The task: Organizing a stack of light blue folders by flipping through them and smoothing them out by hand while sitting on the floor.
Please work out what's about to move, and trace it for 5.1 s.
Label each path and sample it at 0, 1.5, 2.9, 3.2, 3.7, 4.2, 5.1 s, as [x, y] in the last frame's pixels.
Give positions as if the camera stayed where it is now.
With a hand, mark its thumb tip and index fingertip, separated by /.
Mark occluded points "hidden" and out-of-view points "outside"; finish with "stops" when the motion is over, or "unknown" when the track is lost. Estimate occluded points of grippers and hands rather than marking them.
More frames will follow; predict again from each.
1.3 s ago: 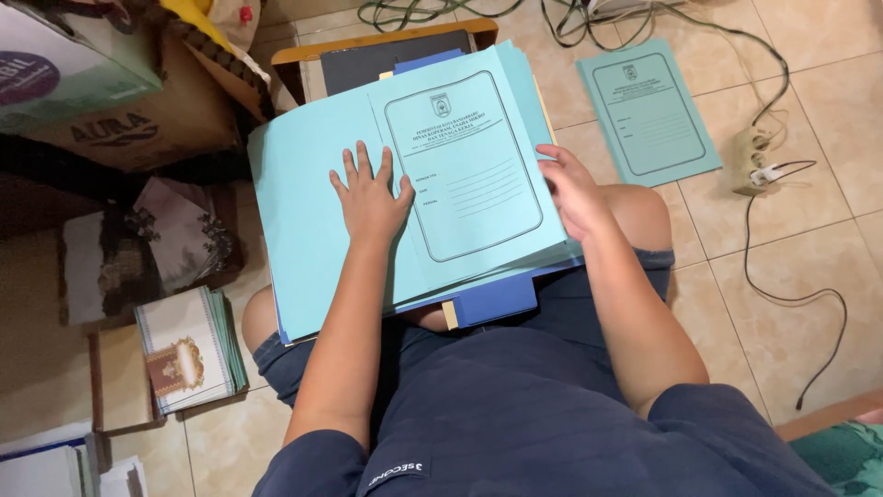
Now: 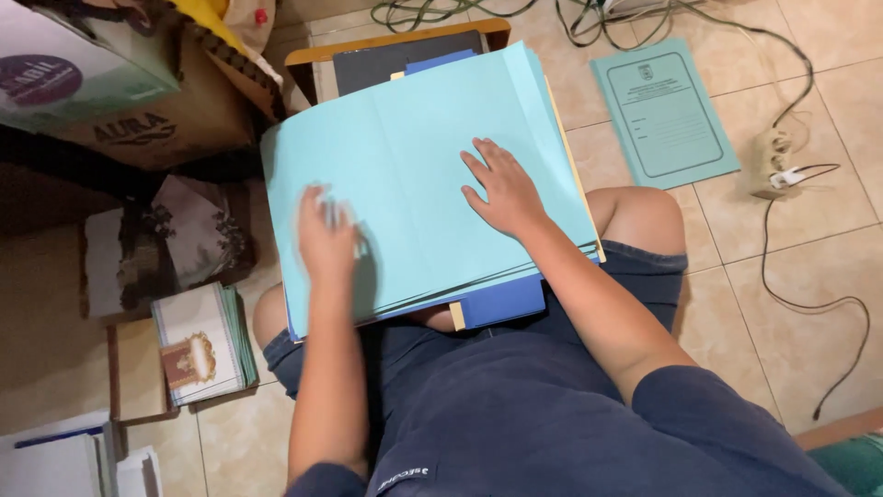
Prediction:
left hand: [338, 209]/[321, 193] [405, 168]/[390, 141] [428, 171]/[406, 143] stops
right hand: [465, 190]/[464, 156] [484, 196]/[491, 163] [509, 181]/[519, 154] [507, 178]/[521, 142] [481, 138]/[498, 101] [506, 193]/[517, 154] [508, 191]/[518, 154]

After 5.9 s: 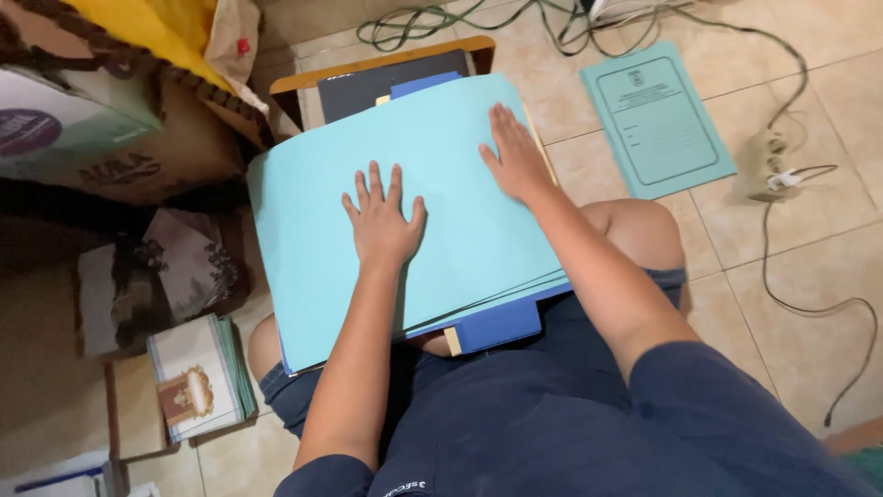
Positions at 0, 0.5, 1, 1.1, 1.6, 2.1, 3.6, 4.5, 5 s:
left hand: [421, 199]/[396, 170] [420, 201]/[396, 171] [413, 198]/[389, 169] [410, 198]/[386, 171] [408, 201]/[384, 174] [409, 198]/[386, 171] [401, 175]/[379, 151] [438, 229]/[425, 198] [414, 159]/[397, 134]
right hand: [481, 148]/[493, 112] [500, 222]/[520, 182] [457, 119]/[481, 80] [466, 135]/[489, 96] [486, 238]/[502, 192] [461, 143]/[482, 107] [460, 171]/[473, 135] [463, 175]/[476, 138] [467, 175]/[481, 137]

